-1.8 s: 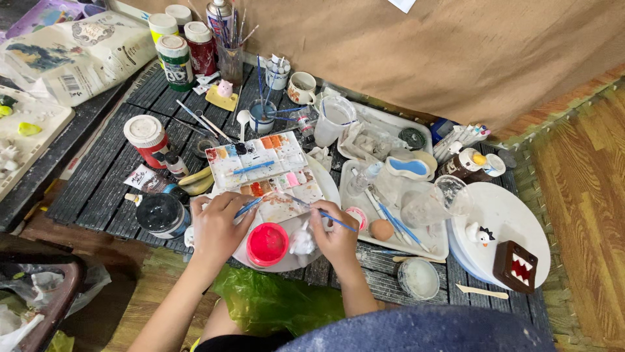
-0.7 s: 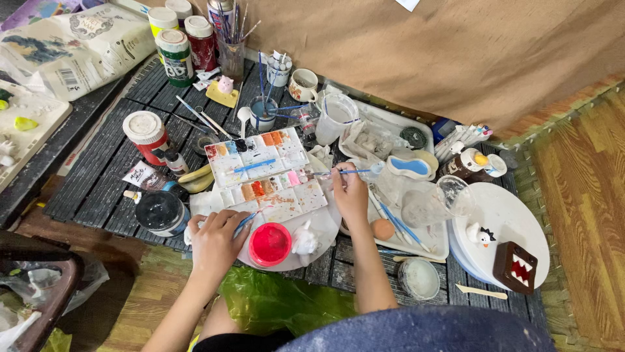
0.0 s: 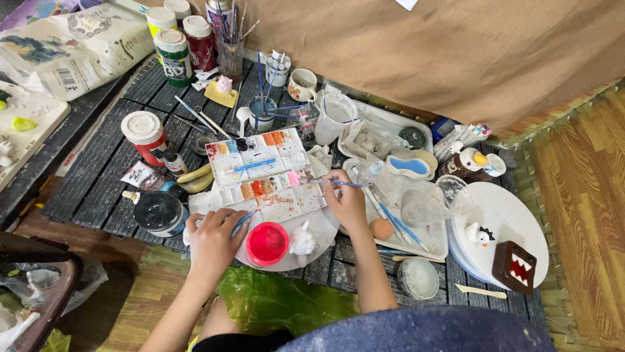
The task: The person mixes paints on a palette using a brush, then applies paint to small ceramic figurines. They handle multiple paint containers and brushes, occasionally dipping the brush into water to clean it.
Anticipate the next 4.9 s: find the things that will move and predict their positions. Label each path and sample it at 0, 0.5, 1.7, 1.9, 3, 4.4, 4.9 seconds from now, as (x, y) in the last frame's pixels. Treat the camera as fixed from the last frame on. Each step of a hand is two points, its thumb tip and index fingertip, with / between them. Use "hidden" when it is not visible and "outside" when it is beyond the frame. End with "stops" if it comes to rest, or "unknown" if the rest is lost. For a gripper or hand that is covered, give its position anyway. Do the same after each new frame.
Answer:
thin dark blue paintbrush: (338, 183) (341, 180) (332, 181) (332, 181) (327, 181) (333, 192) (340, 195)
right hand: (325, 183)/(328, 179) (331, 178)/(333, 176) (320, 182)/(322, 178) (321, 181)/(323, 178) (318, 182)/(319, 177) (323, 191)/(324, 189) (334, 194)/(333, 191)

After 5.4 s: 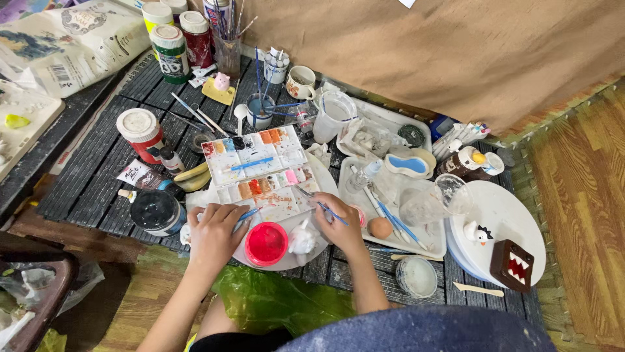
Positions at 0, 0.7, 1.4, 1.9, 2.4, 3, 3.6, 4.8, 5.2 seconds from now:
thin dark blue paintbrush: (323, 206) (335, 198) (346, 217) (381, 229) (353, 230) (366, 258) (357, 261) (388, 209) (355, 193)
light blue paintbrush: (246, 215) (248, 217) (237, 227) (235, 215) stops
white paint jar with blue label: (158, 214) (158, 214) (158, 214) (154, 221) (113, 236) (157, 304) (325, 279) (302, 286) (276, 301)
black jar lid: (153, 209) (153, 209) (153, 209) (151, 216) (100, 232) (150, 318) (342, 266) (356, 212) (334, 196)
left hand: (247, 222)/(245, 209) (249, 223)/(247, 208) (245, 232)/(240, 210) (179, 232)/(132, 208) (154, 235)/(104, 226) (209, 278)/(176, 254) (328, 296)/(319, 247) (300, 327)/(306, 265) (278, 339)/(287, 272)
right hand: (317, 206)/(315, 197) (329, 198)/(330, 194) (350, 216)/(342, 210) (392, 226)/(375, 218) (349, 244)/(344, 235) (362, 262)/(351, 255) (326, 269)/(348, 266) (339, 225)/(365, 204) (318, 203)/(342, 200)

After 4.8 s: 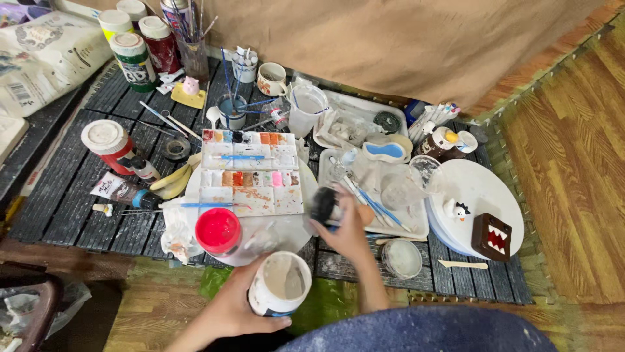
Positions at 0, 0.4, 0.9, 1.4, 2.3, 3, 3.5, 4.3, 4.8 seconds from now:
thin dark blue paintbrush: (359, 198) (327, 187) (320, 201) (262, 165) (279, 190) (238, 189) (256, 177) (229, 190) (253, 178)
light blue paintbrush with white tip: (242, 157) (242, 157) (242, 157) (242, 157) (168, 210) (156, 208) (169, 198) (160, 213) (170, 203)
white paint jar with blue label: (279, 286) (253, 304) (240, 308) (145, 255) (155, 214) (163, 215) (159, 213) (170, 217) (162, 217)
black jar lid: (323, 204) (302, 192) (295, 205) (290, 193) stops
left hand: (280, 327)/(282, 264) (258, 342)/(262, 273) (249, 343)/(252, 275) (171, 279)/(147, 244) (181, 232)/(145, 187) (188, 233)/(155, 186) (183, 231)/(149, 185) (189, 231)/(161, 188) (181, 230)/(155, 189)
right hand: (313, 221)/(337, 197) (291, 201)/(315, 195) (292, 221)/(313, 206) (249, 167)/(251, 160) (240, 218)/(238, 211) (222, 214)/(202, 212) (223, 202)/(221, 190) (212, 219)/(196, 216) (219, 204)/(219, 193)

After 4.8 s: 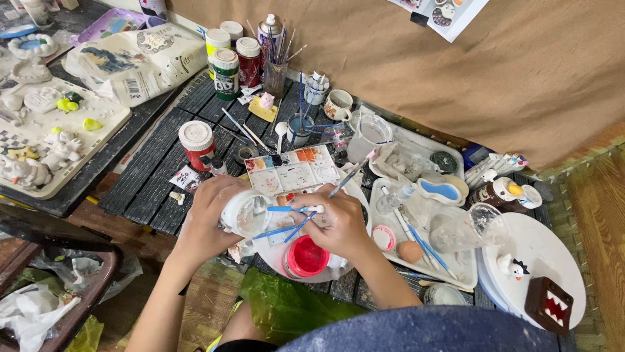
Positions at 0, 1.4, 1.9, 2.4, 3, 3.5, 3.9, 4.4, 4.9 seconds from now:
thin dark blue paintbrush: (330, 196) (344, 192) (384, 184) (383, 184) (381, 184) (378, 177) (400, 204) (389, 206) (371, 201)
light blue paintbrush with white tip: (284, 208) (300, 201) (343, 183) (350, 183) (349, 184) (345, 182) (335, 158) (324, 145) (326, 147)
white paint jar with blue label: (244, 214) (240, 204) (193, 207) (191, 211) (202, 216) stops
white folding paint palette: (293, 180) (293, 180) (293, 180) (293, 180) (293, 180) (293, 180) (293, 180) (306, 187) (303, 188)
left hand: (254, 229)/(245, 188) (248, 225)/(239, 181) (216, 217)/(180, 193) (213, 219)/(168, 191) (210, 220)/(169, 181) (338, 188)/(345, 175) (334, 169)/(332, 162) (329, 160)/(326, 158) (329, 162)/(323, 160)
right hand: (296, 213)/(299, 203) (313, 205)/(319, 195) (354, 189)/(358, 182) (359, 189)/(363, 180) (355, 190)/(360, 182) (352, 189)/(353, 175) (413, 198)/(400, 183) (386, 200)/(378, 197) (366, 196)/(363, 193)

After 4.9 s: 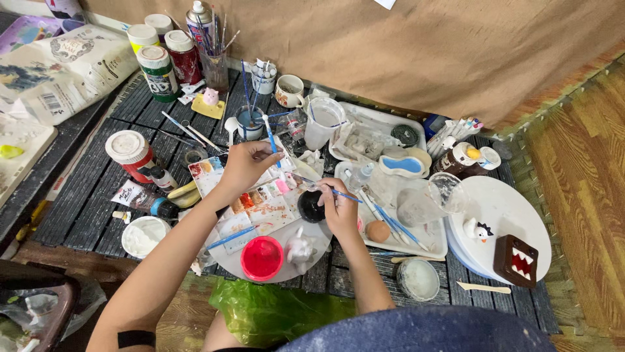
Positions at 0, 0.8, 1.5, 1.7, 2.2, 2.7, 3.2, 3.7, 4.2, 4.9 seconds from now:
thin dark blue paintbrush: (330, 191) (326, 192) (326, 188) (326, 188) (328, 185) (324, 187) (315, 183) (311, 183) (315, 181) (311, 176)
light blue paintbrush with white tip: (272, 142) (276, 143) (277, 143) (276, 143) (272, 145) (268, 141) (255, 146) (256, 144) (252, 129) (276, 153)
left hand: (279, 157)/(273, 155) (282, 157)/(275, 155) (283, 157)/(276, 156) (282, 157)/(273, 156) (278, 159)/(277, 154) (276, 158)/(277, 151) (264, 160)/(260, 156) (264, 158)/(258, 155) (258, 148)/(250, 143) (270, 163)/(266, 158)
right hand: (324, 187)/(320, 184) (318, 187)/(314, 185) (320, 183)/(314, 182) (319, 184)/(314, 184) (321, 180)/(316, 182) (318, 182)/(313, 184) (308, 180)/(306, 180) (304, 181)/(304, 180) (307, 178)/(305, 179) (304, 172)/(303, 173)

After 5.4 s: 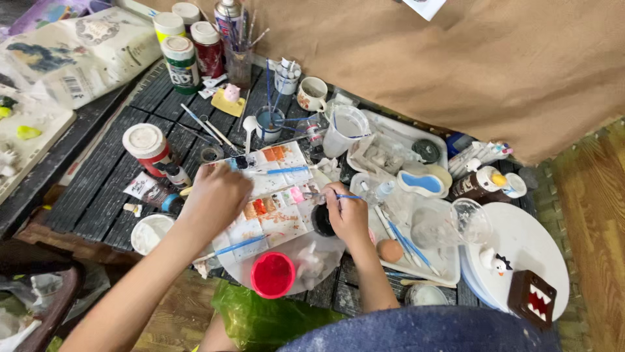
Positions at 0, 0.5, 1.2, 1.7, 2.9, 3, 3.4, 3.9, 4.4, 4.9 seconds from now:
left hand: (246, 195)/(241, 192) (223, 284)/(224, 268) (255, 305)/(242, 272) (255, 303)/(241, 272) (255, 303)/(242, 272) (254, 304)/(241, 272) (253, 304)/(242, 273) stops

